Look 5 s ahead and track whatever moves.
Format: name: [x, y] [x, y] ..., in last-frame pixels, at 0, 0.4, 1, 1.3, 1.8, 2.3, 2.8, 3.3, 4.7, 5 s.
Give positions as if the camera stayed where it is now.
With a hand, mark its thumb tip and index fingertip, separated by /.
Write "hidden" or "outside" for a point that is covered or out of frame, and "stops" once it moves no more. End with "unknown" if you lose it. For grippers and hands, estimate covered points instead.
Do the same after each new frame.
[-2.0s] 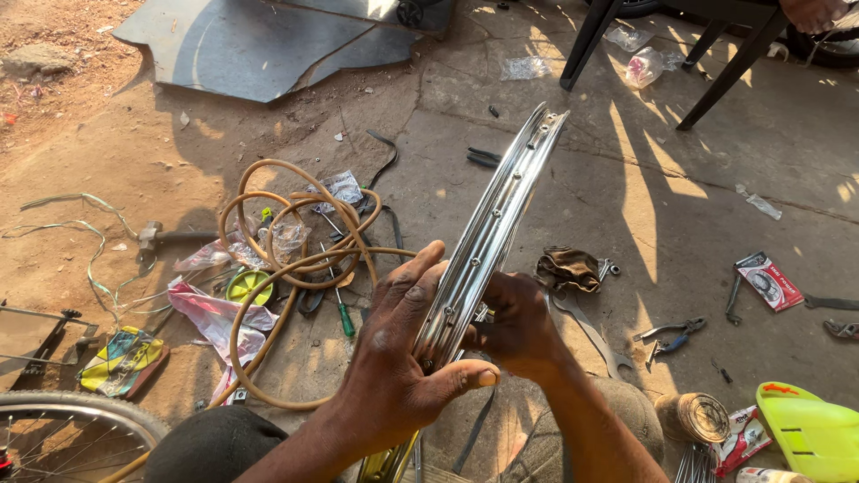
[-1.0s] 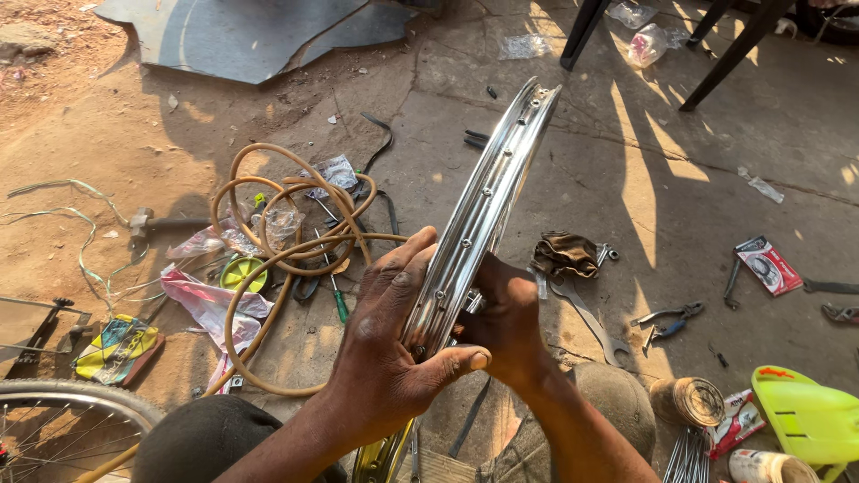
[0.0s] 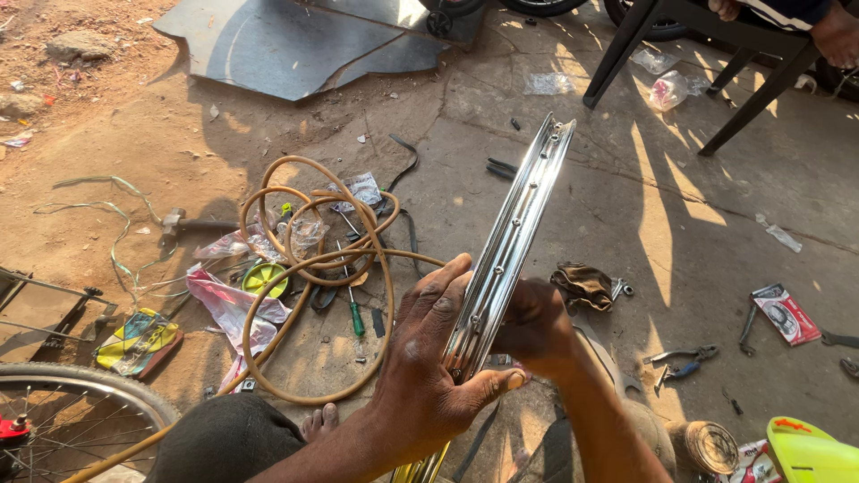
chrome spoked wheel rim: [486, 298] [480, 300] [482, 298] [489, 303] [487, 298] [461, 299] [464, 312] [470, 311] [496, 273] [488, 272]
small round metal spoke wrench: hidden hidden hidden hidden hidden hidden [535, 268] hidden hidden [509, 293]
left hand: [521, 384]/[481, 276] [517, 370]/[475, 272] [513, 393]/[468, 253] [521, 388]/[486, 258] [535, 370]/[495, 267] [497, 348]/[475, 269] [475, 362]/[472, 276] [483, 369]/[479, 289] [519, 355]/[493, 257] [521, 347]/[488, 250]
right hand: [472, 337]/[465, 309] [467, 342]/[461, 299] [487, 361]/[480, 337] [498, 357]/[479, 332] [468, 361]/[482, 331] [465, 369]/[476, 351] [535, 286]/[542, 278] [493, 300]/[497, 283] [477, 327]/[469, 295] [466, 301]/[485, 275]

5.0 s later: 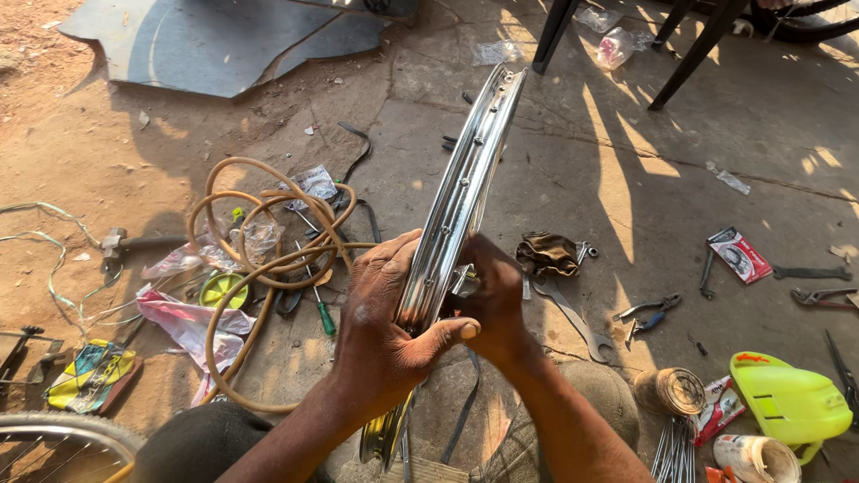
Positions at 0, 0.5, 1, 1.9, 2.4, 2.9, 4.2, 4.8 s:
chrome spoked wheel rim: [435, 262] [422, 267] [435, 267] [418, 276] [421, 279] [411, 277] [419, 283] [416, 282]
small round metal spoke wrench: [463, 279] [445, 301] hidden hidden hidden hidden hidden hidden
left hand: [477, 334]/[431, 239] [454, 326]/[426, 252] [474, 345]/[434, 254] [469, 342]/[422, 249] [461, 342]/[430, 256] [459, 334]/[415, 241] [467, 355]/[419, 251] [466, 345]/[418, 251]
right hand: [420, 293]/[437, 263] [443, 315]/[438, 300] [424, 332]/[411, 291] [413, 333]/[422, 292] [450, 299]/[442, 287] [431, 308]/[408, 275] [449, 325]/[427, 277] [449, 305]/[443, 291]

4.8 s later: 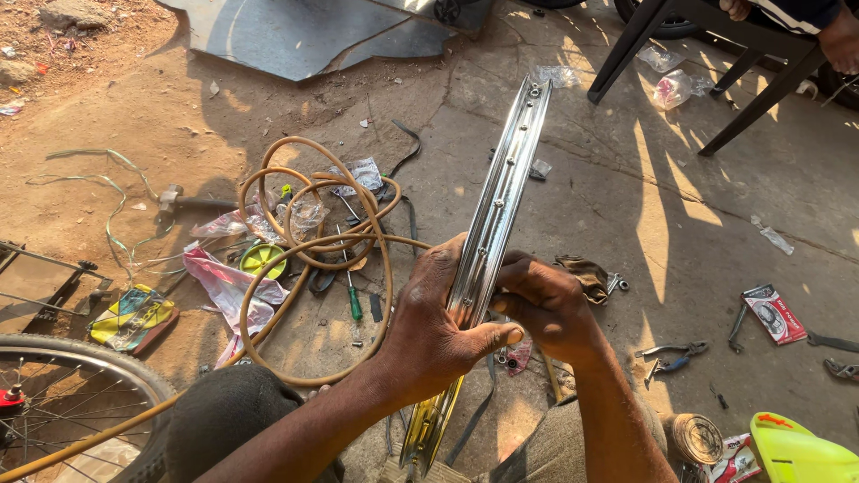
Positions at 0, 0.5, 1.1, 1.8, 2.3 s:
right hand: [496, 303]/[492, 288] [509, 288]/[499, 252] [486, 293]/[499, 258] [484, 308]/[489, 267] [487, 317]/[486, 276]

